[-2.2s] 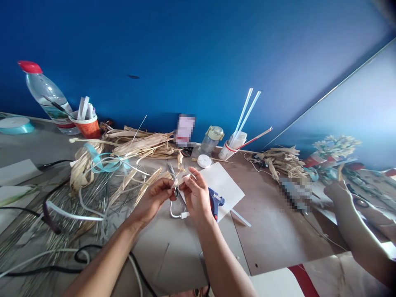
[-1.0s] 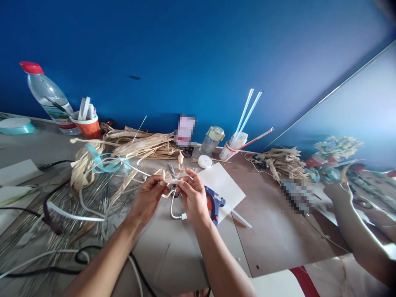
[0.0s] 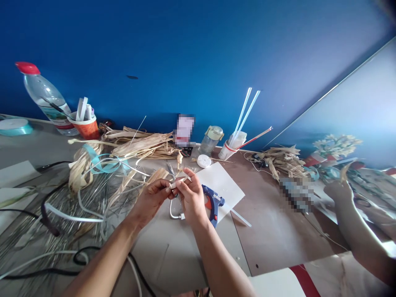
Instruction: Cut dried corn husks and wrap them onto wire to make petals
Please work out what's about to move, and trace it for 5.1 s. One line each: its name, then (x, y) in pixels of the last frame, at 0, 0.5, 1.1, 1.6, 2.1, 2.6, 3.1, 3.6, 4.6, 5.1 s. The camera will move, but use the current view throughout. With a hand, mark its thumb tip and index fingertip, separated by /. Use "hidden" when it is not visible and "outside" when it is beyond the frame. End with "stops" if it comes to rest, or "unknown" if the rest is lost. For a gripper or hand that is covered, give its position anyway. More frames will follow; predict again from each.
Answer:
black-handled scissors: (174, 177) (174, 177) (174, 177) (169, 182) (168, 184) (181, 174) (178, 196) (179, 199) (179, 206) (179, 205)
wire stem with husk petals: (174, 185) (175, 185) (157, 170) (152, 170) (153, 170) (152, 170) (149, 169) (152, 172) (157, 178) (158, 179)
left hand: (172, 189)/(172, 188) (175, 193)/(174, 191) (155, 177)/(153, 176) (153, 175)/(151, 174) (154, 175)/(151, 174) (153, 176)/(151, 175) (147, 173)/(149, 172) (149, 175)/(150, 173) (152, 176)/(155, 176) (153, 177)/(156, 176)
right hand: (178, 181)/(185, 170) (185, 176)/(187, 170) (192, 174)/(189, 180) (173, 188)/(179, 183) (178, 192)/(179, 187) (188, 179)/(188, 172) (199, 193)/(179, 192) (195, 206)/(175, 206) (197, 215)/(179, 218) (196, 217)/(177, 218)

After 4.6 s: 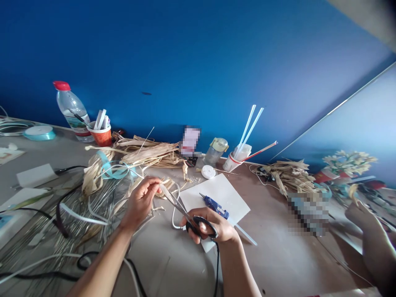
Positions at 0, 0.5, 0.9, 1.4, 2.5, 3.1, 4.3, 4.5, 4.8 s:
black-handled scissors: (186, 215) (186, 215) (185, 215) (185, 216) (186, 216) (197, 207) (189, 211) stops
right hand: (201, 227)/(182, 229) (200, 228)/(181, 229) (199, 230)/(180, 230) (197, 229)/(179, 228) (194, 231)/(182, 227) (204, 222)/(190, 216) (196, 220)/(183, 222) stops

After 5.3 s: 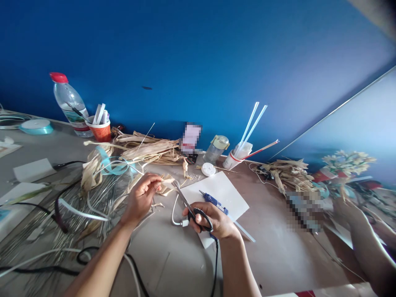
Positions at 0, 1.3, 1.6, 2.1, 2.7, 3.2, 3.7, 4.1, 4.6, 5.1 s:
black-handled scissors: (189, 208) (189, 207) (189, 207) (194, 203) (196, 191) (194, 192) (194, 191) (196, 188) (193, 191) (193, 195)
wire stem with husk petals: (166, 181) (167, 181) (167, 181) (164, 179) (162, 174) (161, 175) (165, 178) (159, 173) (150, 172) (148, 171)
left hand: (160, 182)/(163, 181) (159, 182)/(162, 181) (160, 182)/(163, 182) (160, 181)/(161, 181) (165, 182)/(166, 186) (161, 181)/(163, 187) (165, 184)/(164, 185) (160, 179)/(161, 181) (153, 176)/(152, 177) (152, 175)/(152, 178)
right hand: (196, 217)/(183, 217) (196, 217)/(182, 216) (196, 217)/(182, 216) (194, 206)/(185, 207) (195, 199)/(198, 188) (195, 201)/(198, 190) (196, 200)/(195, 191) (197, 199)/(196, 193) (194, 200)/(193, 201) (170, 190)/(165, 188)

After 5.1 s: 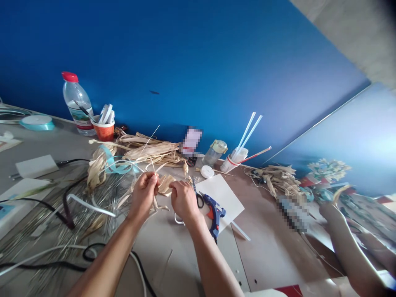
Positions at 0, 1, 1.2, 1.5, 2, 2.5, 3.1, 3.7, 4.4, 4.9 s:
black-handled scissors: (196, 194) (194, 194) (184, 192) stops
wire stem with husk petals: (155, 171) (159, 171) (159, 172) (159, 171) (156, 171) (158, 171) (168, 177) (164, 180) (161, 179) (165, 183)
narrow corn husk strip: (161, 207) (161, 207) (161, 207) (161, 207) (159, 202) (181, 188) (178, 202) (175, 190) (174, 186) (191, 178)
left hand: (159, 174)/(158, 177) (162, 176)/(160, 179) (162, 176)/(161, 179) (161, 175)/(159, 178) (160, 175)/(159, 179) (162, 175)/(160, 178) (173, 183)/(172, 185) (175, 188)/(173, 190) (166, 181)/(161, 184) (173, 183)/(168, 189)
right hand: (174, 189)/(169, 188) (191, 210)/(188, 208) (181, 205)/(178, 205) (197, 187)/(190, 185) (164, 197)/(160, 193) (184, 177)/(184, 179) (180, 183)/(182, 172) (173, 193)/(175, 173) (216, 177)/(218, 167) (178, 182)/(177, 188)

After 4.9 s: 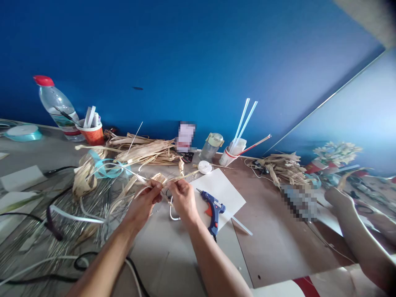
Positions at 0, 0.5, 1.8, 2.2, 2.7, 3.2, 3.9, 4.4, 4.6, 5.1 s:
black-handled scissors: (170, 196) (170, 196) (181, 191) (178, 192) (183, 206) (192, 186) (183, 187) (172, 190) (167, 193) (167, 193)
wire stem with husk petals: (155, 185) (155, 186) (148, 181) (147, 181) hidden hidden (147, 175) (142, 170) (140, 170) (135, 170)
narrow corn husk strip: (182, 177) (182, 175) (165, 168) (166, 169) hidden hidden (166, 186) (166, 186) (166, 186) hidden
right hand: (169, 183)/(168, 189) (173, 180)/(175, 192) (176, 200)/(177, 202) (176, 203)/(178, 198) (184, 203)/(183, 196) (187, 192)/(190, 182) (183, 191)/(184, 184) (178, 193)/(176, 194) (181, 187)/(174, 182) (161, 176)/(154, 174)

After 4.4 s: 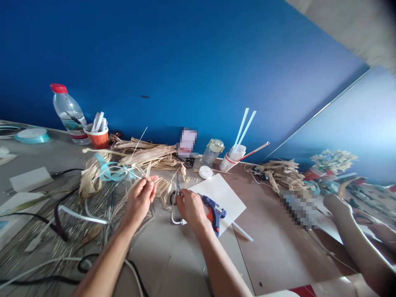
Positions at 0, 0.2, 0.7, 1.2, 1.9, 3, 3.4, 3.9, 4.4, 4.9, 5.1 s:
wire stem with husk petals: (147, 173) (145, 173) (140, 173) (143, 179) (146, 187) (151, 179) (151, 180) (156, 180) (153, 183) (140, 178) (142, 180)
wide corn husk piece: (162, 186) (162, 186) (162, 186) (156, 181) (196, 169) (176, 198) (171, 194) (177, 189) (180, 191) (157, 180) (160, 183)
right hand: (180, 197)/(178, 198) (184, 191)/(177, 186) (163, 180)/(157, 178) (167, 176)/(160, 166) (207, 175)/(205, 167) (188, 187)/(177, 182) (181, 184)/(179, 180) (176, 192)/(174, 198) (178, 187)/(175, 195) (202, 183)/(200, 180) (188, 194)/(184, 195)

